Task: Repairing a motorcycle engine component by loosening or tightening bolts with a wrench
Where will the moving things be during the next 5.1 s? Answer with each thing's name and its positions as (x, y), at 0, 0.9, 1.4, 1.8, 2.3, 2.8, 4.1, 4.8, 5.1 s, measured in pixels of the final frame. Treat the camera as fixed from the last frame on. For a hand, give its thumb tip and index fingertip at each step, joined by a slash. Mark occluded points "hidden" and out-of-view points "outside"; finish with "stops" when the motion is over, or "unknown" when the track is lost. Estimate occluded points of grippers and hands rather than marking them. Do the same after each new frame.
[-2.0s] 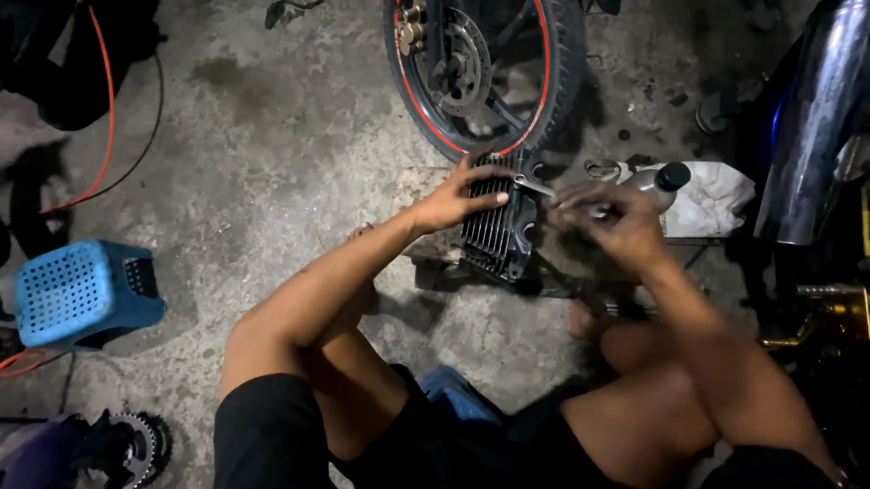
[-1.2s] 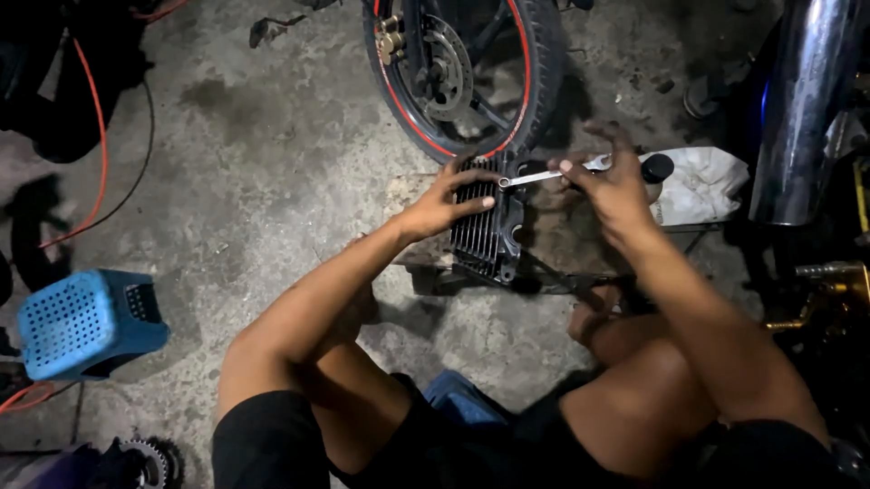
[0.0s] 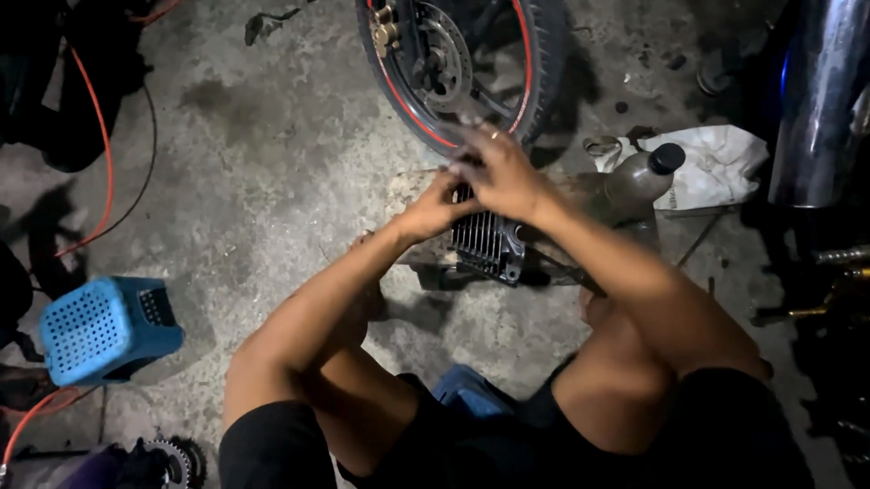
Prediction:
silver combination wrench: (459, 145) (544, 206) (561, 150) (524, 182) (523, 185) (518, 191) (528, 180) (547, 178) (560, 155)
left hand: (491, 205)/(489, 191) (500, 202)/(509, 171) (496, 200)/(504, 173) (501, 201)/(509, 169) (497, 202)/(506, 171) (504, 200)/(511, 170) (497, 185)/(500, 169) (508, 190)/(515, 172) (501, 186)/(502, 166)
right hand: (444, 169)/(440, 135) (551, 226)/(537, 215) (591, 121)/(574, 112) (520, 192)/(517, 168) (521, 195)/(514, 167) (520, 201)/(496, 166) (525, 198)/(511, 158) (532, 182)/(530, 171) (548, 150)/(541, 146)

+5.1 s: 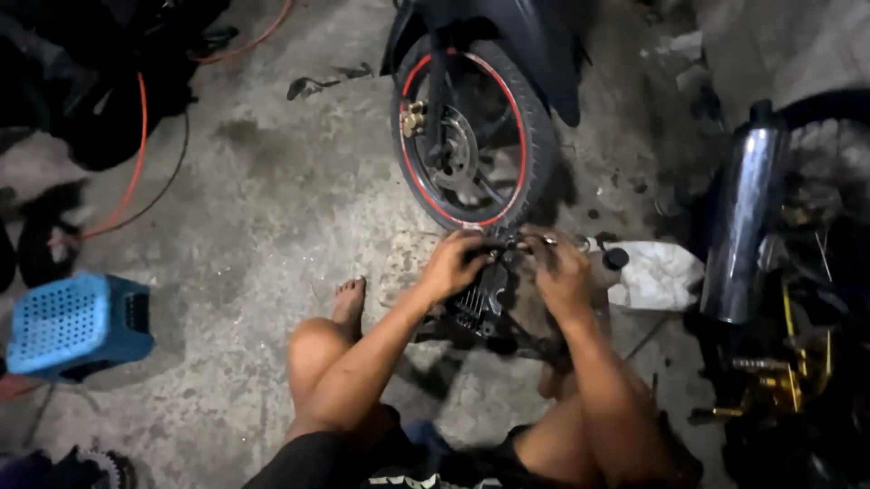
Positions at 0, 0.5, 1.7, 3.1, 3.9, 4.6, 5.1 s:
silver combination wrench: (537, 243) (547, 235) (526, 223) (540, 235) (525, 220) (489, 204) (541, 235)
left hand: (488, 259)/(491, 244) (498, 261)/(491, 229) (500, 258)/(490, 225) (500, 257)/(498, 241) (498, 258)/(488, 234) (493, 256)/(476, 261) (498, 256)/(492, 231)
right hand: (529, 238)/(524, 234) (561, 221)/(557, 221) (522, 215)/(534, 201) (532, 232)/(551, 218) (514, 226)/(525, 199) (493, 219)/(496, 193) (528, 238)/(548, 222)

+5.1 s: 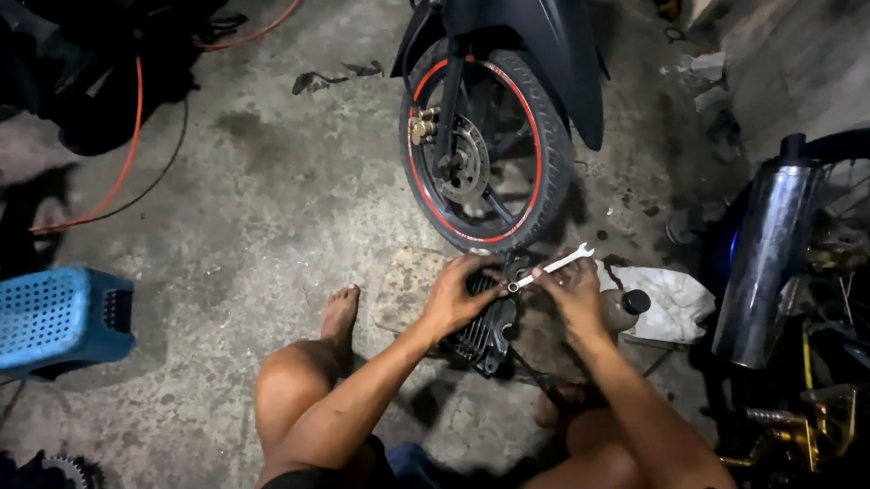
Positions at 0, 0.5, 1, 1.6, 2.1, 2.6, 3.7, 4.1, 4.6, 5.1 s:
silver combination wrench: (552, 268) (548, 260) (547, 268) (545, 281) (535, 333) (559, 325) (535, 349) (507, 343) (515, 302) (461, 288)
finned engine cylinder head: (485, 321) (483, 320) (487, 314) (490, 312) (490, 306) (486, 306) (489, 308) (471, 298) (441, 286) (408, 283)
dark-handled screwdriver: (538, 378) (538, 378) (538, 378) (538, 378) (538, 378) (538, 378) hidden hidden (494, 368) (411, 355)
left hand: (506, 292)/(501, 265) (506, 293)/(499, 261) (502, 280)/(488, 245) (496, 268)/(491, 235) (475, 259)/(471, 236) (486, 274)/(472, 252) (512, 332)/(488, 256) (480, 311)/(461, 247) (410, 271)/(408, 235) (376, 283)/(384, 269)
right hand: (538, 270)/(559, 254) (532, 262)/(555, 246) (536, 262)/(532, 262) (549, 293)/(545, 270) (535, 343)/(540, 345) (545, 323)/(550, 314) (517, 364)/(527, 349) (492, 351)/(495, 340) (497, 306)/(507, 298) (438, 286)/(456, 266)

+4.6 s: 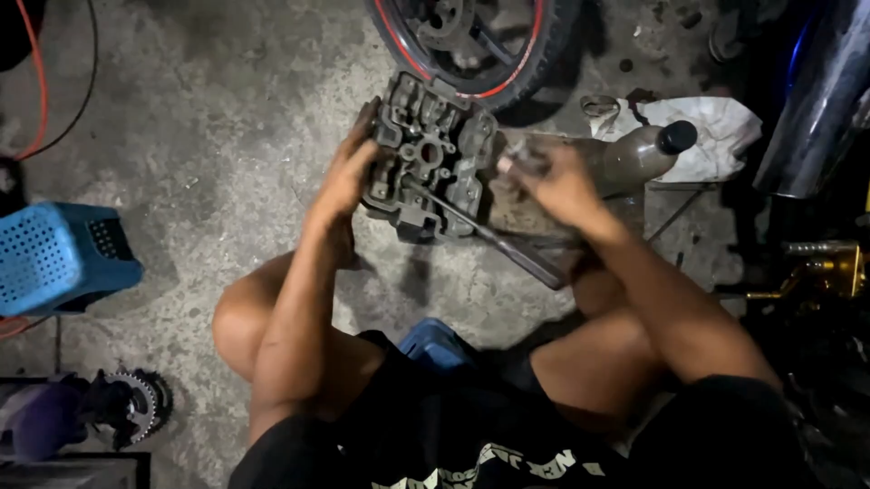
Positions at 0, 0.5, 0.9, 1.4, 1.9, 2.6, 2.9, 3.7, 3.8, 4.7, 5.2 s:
silver combination wrench: (521, 163) (454, 155) (475, 163) (541, 180) (564, 100) (492, 116) (494, 114) (493, 117) (493, 116) (490, 116) (479, 112)
finned engine cylinder head: (428, 156) (389, 159) (412, 166) (479, 173) (477, 174) stops
dark-handled screwdriver: (500, 242) (405, 241) (435, 248) (499, 260) (483, 263) (475, 245) (484, 262) (473, 270) stops
left hand: (385, 143)/(377, 97) (347, 164)/(357, 145) (366, 169)/(376, 148) (433, 173)/(441, 155) (427, 128)/(420, 97) (453, 170)/(456, 112) (459, 150)/(453, 108) (454, 144)/(424, 95) (455, 146)/(430, 102) stops
right hand: (498, 171)/(510, 159) (424, 157)/(446, 129) (452, 165)/(469, 141) (521, 183)/(541, 155) (546, 86)/(539, 83) (492, 92)/(523, 72) (492, 96)/(525, 71) (497, 97)/(498, 80) (496, 91)/(495, 78) (490, 89)/(493, 79) (483, 87)/(498, 92)

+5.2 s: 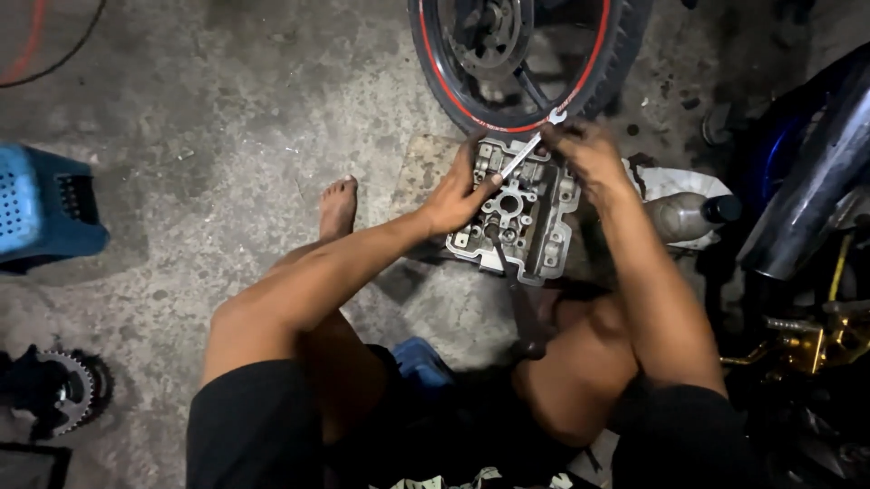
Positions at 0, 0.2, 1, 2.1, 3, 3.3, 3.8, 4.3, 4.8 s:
silver combination wrench: (529, 147) (524, 145) (509, 133) (555, 170) (541, 198) stops
dark-handled screwdriver: (518, 299) (518, 299) (476, 304) (450, 291) (442, 281) (439, 277) (442, 282) (440, 290) (440, 304)
left hand: (501, 175)/(484, 129) (501, 176)/(484, 129) (499, 175)/(479, 129) (511, 177)/(493, 136) (510, 179)/(500, 134) (510, 175)/(498, 128) (512, 175)/(472, 138) (496, 171)/(471, 159) (495, 173)/(468, 152)
right hand: (540, 125)/(548, 132) (530, 122)/(543, 131) (515, 110)/(532, 117) (569, 154)/(577, 148) (558, 198)/(567, 195) (551, 199)/(576, 173) (543, 204)/(566, 149) (555, 217)/(586, 140) (552, 208)/(573, 150)

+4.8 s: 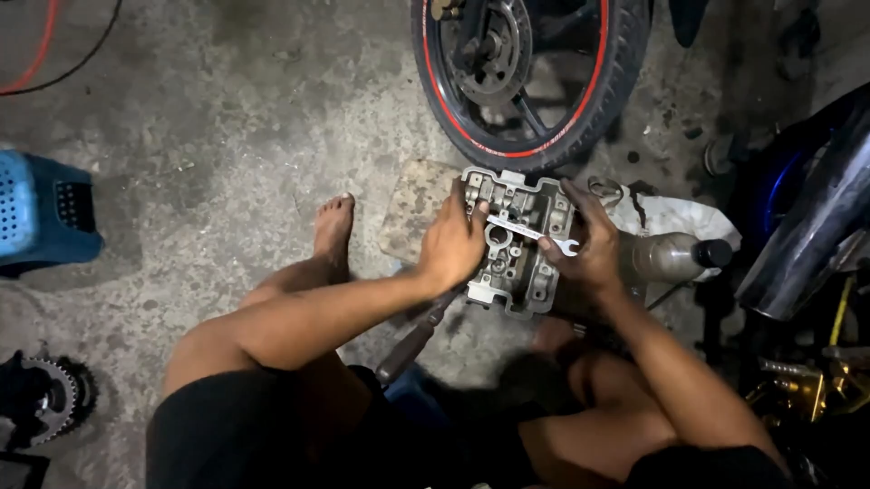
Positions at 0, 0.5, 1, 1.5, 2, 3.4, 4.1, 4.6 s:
silver combination wrench: (530, 232) (537, 215) (527, 188) (504, 172) (512, 149) (525, 232) (528, 243) (529, 239)
dark-handled screwdriver: (419, 336) (419, 336) (419, 336) (420, 325) (416, 316) (424, 312) (429, 334) (422, 338)
left hand: (483, 204)/(459, 181) (484, 207)/(458, 183) (484, 206)/(457, 180) (484, 208)/(454, 180) (459, 182)/(455, 173) (492, 203)/(463, 185) (480, 206)/(457, 183) (481, 207)/(457, 186)
right hand: (540, 242)/(564, 184) (551, 215)/(569, 184) (541, 178)/(561, 177) (523, 159)/(546, 158) (522, 120)/(529, 119) (536, 232)/(547, 234) (543, 251)/(566, 230) (539, 275)/(568, 187)

